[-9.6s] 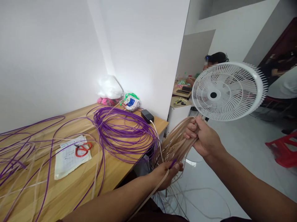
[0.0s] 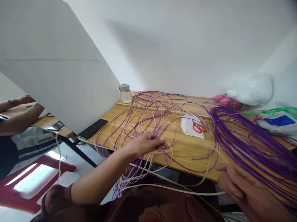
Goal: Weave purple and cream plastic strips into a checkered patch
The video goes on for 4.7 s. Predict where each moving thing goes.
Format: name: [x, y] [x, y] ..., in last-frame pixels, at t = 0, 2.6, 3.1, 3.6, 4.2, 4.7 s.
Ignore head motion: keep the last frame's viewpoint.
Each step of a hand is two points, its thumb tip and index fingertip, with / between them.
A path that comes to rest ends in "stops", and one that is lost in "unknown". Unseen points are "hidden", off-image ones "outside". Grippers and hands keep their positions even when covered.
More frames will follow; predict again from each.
handful of purple and cream strips: [157, 137] hidden hidden [220, 153] [244, 167] [224, 158]

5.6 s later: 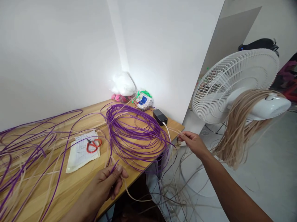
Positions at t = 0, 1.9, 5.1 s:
handful of purple and cream strips: [115, 165] hidden [40, 217]
right hand: [179, 133]/[177, 136] outside [203, 135]/[201, 136]

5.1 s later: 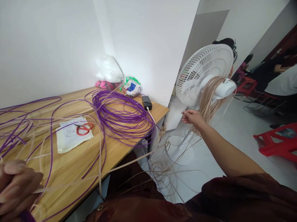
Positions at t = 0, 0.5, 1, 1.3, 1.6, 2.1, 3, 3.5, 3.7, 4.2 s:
handful of purple and cream strips: [39, 190] [38, 163] [43, 170] [46, 187] outside outside outside outside outside outside
right hand: [183, 112]/[182, 113] [178, 152]/[180, 149] [148, 145]/[148, 150] [49, 172]/[45, 160] outside outside outside unknown

